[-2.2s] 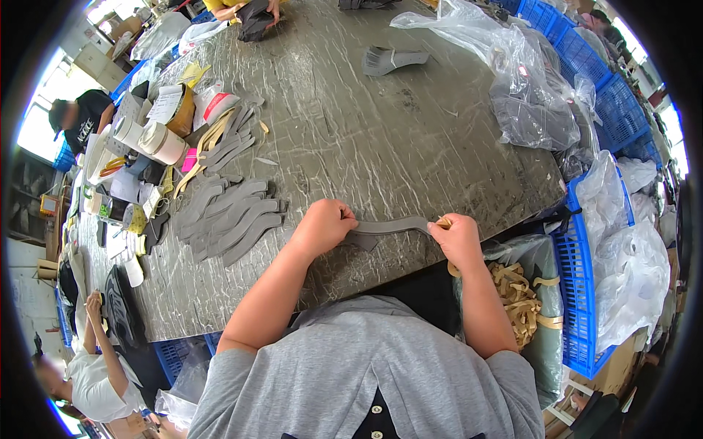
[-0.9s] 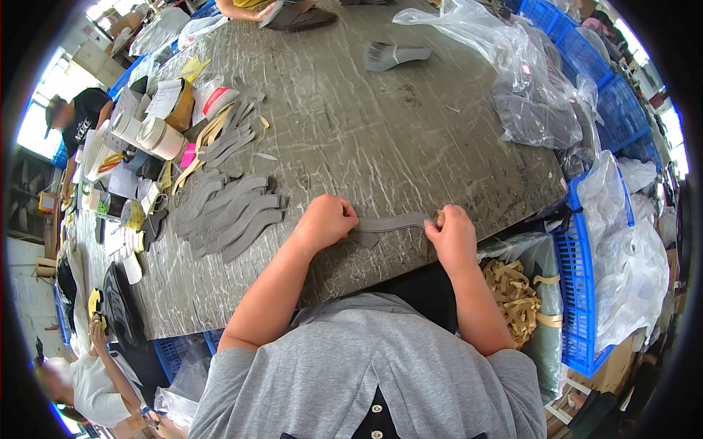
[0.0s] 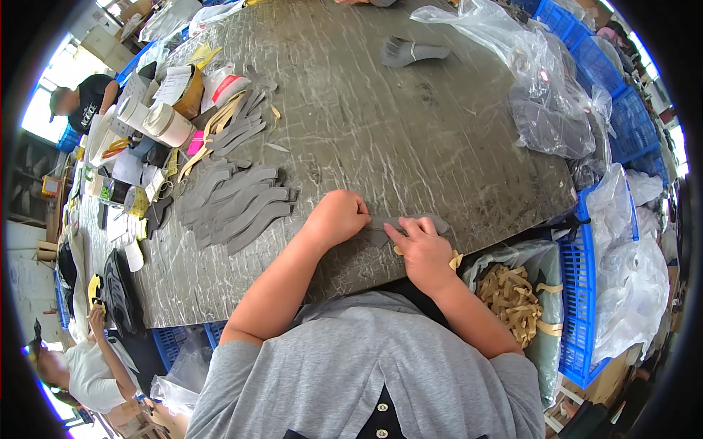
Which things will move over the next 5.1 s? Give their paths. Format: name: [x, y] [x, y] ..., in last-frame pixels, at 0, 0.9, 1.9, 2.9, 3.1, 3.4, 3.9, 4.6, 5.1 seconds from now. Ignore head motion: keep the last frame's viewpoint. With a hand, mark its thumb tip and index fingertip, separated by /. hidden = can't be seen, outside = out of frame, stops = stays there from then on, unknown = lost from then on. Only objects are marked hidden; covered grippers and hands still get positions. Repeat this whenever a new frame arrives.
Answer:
curved grey strip: [391, 223] [267, 196] hidden hidden hidden hidden hidden hidden hidden
curved grey strip: hidden hidden [285, 269] [339, 215] [334, 227] [343, 227] [345, 227] [337, 227] [330, 226]
bunch of tan backing papers: [455, 260] [419, 245] [367, 248] [454, 228] [447, 234] [407, 219] [402, 220] [432, 253] [416, 251]
small bunch of grey adhesive strips: hidden hidden hidden [264, 277] [271, 287] [277, 289] hidden hidden hidden
left hand: [365, 218]/[359, 215] [236, 218]/[231, 218] [373, 288]/[342, 194] [287, 221]/[284, 223] [289, 226]/[285, 228] [299, 227]/[294, 229] [305, 230]/[299, 230] stops
right hand: [404, 246]/[391, 227] [404, 238]/[401, 225] [349, 255]/[347, 251] [469, 180]/[467, 192] [429, 210]/[431, 199] [385, 227]/[391, 223] [386, 229]/[393, 224] [377, 242]/[359, 230] [363, 247]/[337, 230]

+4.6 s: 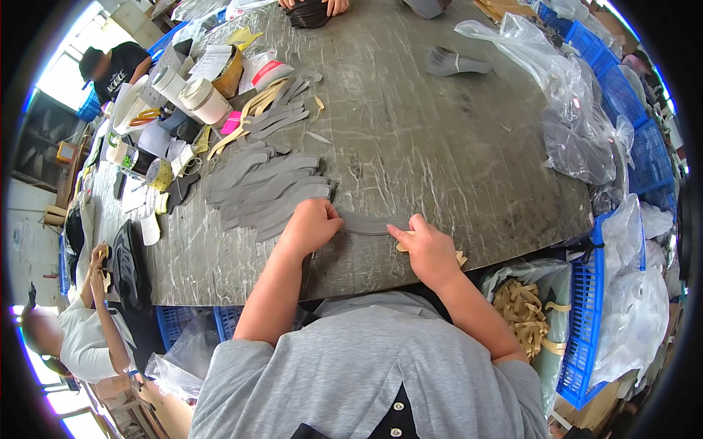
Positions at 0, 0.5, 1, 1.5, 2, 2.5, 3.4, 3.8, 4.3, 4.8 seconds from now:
curved grey strip: [370, 224] [363, 223] [361, 220] [279, 195] hidden hidden hidden hidden hidden hidden
curved grey strip: hidden hidden hidden hidden [318, 262] [318, 263] [397, 231] [370, 233] [378, 230] [379, 231]
bunch of tan backing papers: [459, 259] [444, 255] [440, 252] [453, 254] [408, 252] [406, 248] [460, 255] hidden hidden hidden
left hand: [339, 223]/[332, 222] [340, 224]/[332, 222] [340, 222]/[332, 220] [248, 215]/[235, 204] [416, 293]/[404, 205] [406, 295]/[394, 204] [361, 228]/[357, 228] [322, 227]/[318, 229] [334, 231]/[329, 235] [340, 235]/[332, 237]
right hand: [407, 244]/[391, 230] [393, 247]/[370, 227] [392, 245]/[367, 224] [400, 239]/[390, 224] [384, 257]/[381, 253] [384, 255]/[379, 251] [471, 219]/[468, 218] [519, 310]/[521, 305] [417, 227]/[424, 220] [417, 229]/[425, 223]

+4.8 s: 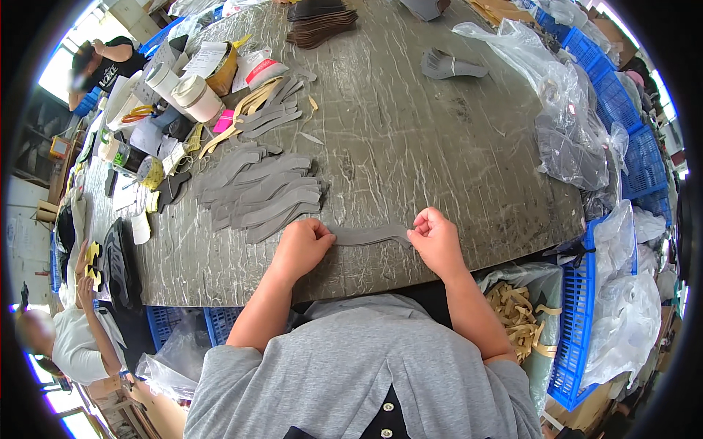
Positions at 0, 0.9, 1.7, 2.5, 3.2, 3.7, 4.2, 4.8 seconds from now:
curved grey strip: [371, 234] [361, 236] [275, 202] hidden hidden hidden hidden hidden
curved grey strip: hidden hidden hidden [300, 272] [356, 264] [367, 226] [367, 232] [370, 232]
tan backing paper strip: hidden hidden hidden hidden hidden [441, 229] [429, 233] [416, 232]
small bunch of grey adhesive strips: hidden hidden [235, 288] hidden hidden [282, 283] [287, 288] hidden
left hand: [332, 237]/[324, 238] [334, 237]/[326, 235] [242, 222]/[231, 219] [397, 297]/[381, 211] [361, 221]/[366, 216] [315, 225]/[313, 229] [323, 229]/[317, 234] [330, 230]/[321, 230]
right hand: [409, 232]/[417, 226] [394, 251]/[376, 237] [417, 243]/[416, 222] [369, 259]/[365, 259] [379, 245]/[374, 246] [478, 201]/[481, 204] [409, 233]/[418, 229] [406, 233]/[412, 228]

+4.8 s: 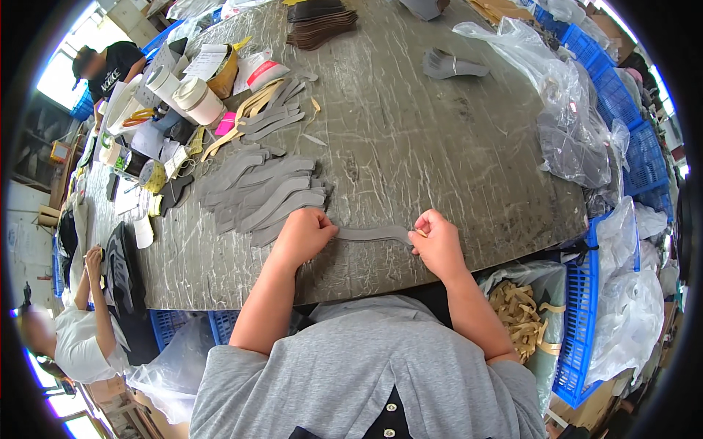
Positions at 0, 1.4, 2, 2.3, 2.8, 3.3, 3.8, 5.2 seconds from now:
tan backing paper strip: [421, 233] [460, 264] hidden hidden hidden hidden hidden hidden
small bunch of grey adhesive strips: hidden hidden [308, 291] [323, 261] [195, 261] [181, 254] stops
stack of curved grey pieces: [281, 202] [281, 202] [281, 202] [281, 202] [281, 202] [288, 200] [301, 204] [310, 238]
left hand: [334, 231]/[326, 231] [337, 230]/[328, 227] [276, 201]/[291, 195] [284, 204]/[298, 195] [194, 221]/[178, 220] [282, 193]/[268, 177] [304, 225]/[279, 200] [302, 235]/[288, 225]
right hand: [410, 233]/[417, 229] [416, 252]/[400, 235] [482, 267]/[482, 259] [332, 278]/[330, 242] [318, 249]/[313, 223] [313, 221]/[297, 188] [316, 222]/[314, 170] [331, 255]/[311, 214]

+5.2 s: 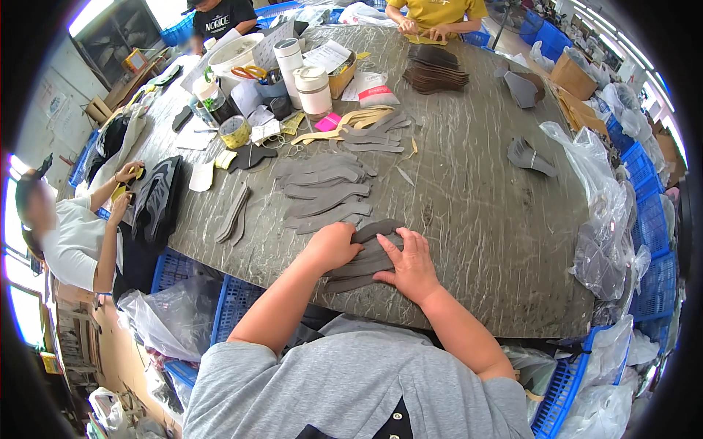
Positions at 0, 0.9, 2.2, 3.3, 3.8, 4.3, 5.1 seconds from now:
stack of curved grey pieces: [366, 257] [368, 269] [373, 275] [370, 269] [378, 263] [382, 255] [374, 256]
left hand: [360, 251]/[349, 237] [354, 246]/[345, 235] [374, 268]/[375, 248] [334, 233]/[334, 219] [359, 279]/[371, 249] [366, 266]/[372, 246] [349, 232]/[350, 226]
right hand: [377, 279]/[379, 237] [383, 285]/[393, 246] [388, 288]/[395, 250] [384, 284]/[394, 255] [386, 279]/[394, 250] [383, 274]/[395, 234] [381, 274]/[391, 238]

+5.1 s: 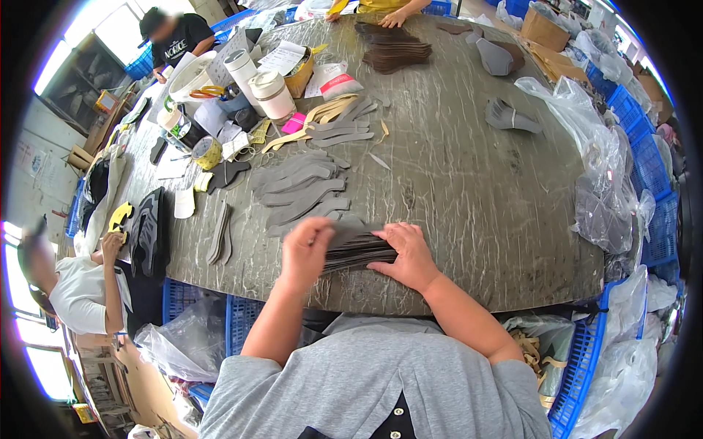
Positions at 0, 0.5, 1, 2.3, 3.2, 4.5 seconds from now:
stack of curved grey pieces: [358, 250] [362, 244] [356, 248] [360, 240] [357, 246] [339, 259]
left hand: [331, 230]/[330, 223] [353, 216]/[352, 211] [350, 256]/[350, 224] [345, 259]/[342, 223] [357, 264]/[345, 227] [320, 241]/[317, 238]
right hand: [373, 266]/[374, 228] [372, 264]/[381, 209] [366, 264]/[371, 219] [375, 257]/[377, 209] [366, 260]/[363, 227] [358, 278]/[349, 230]

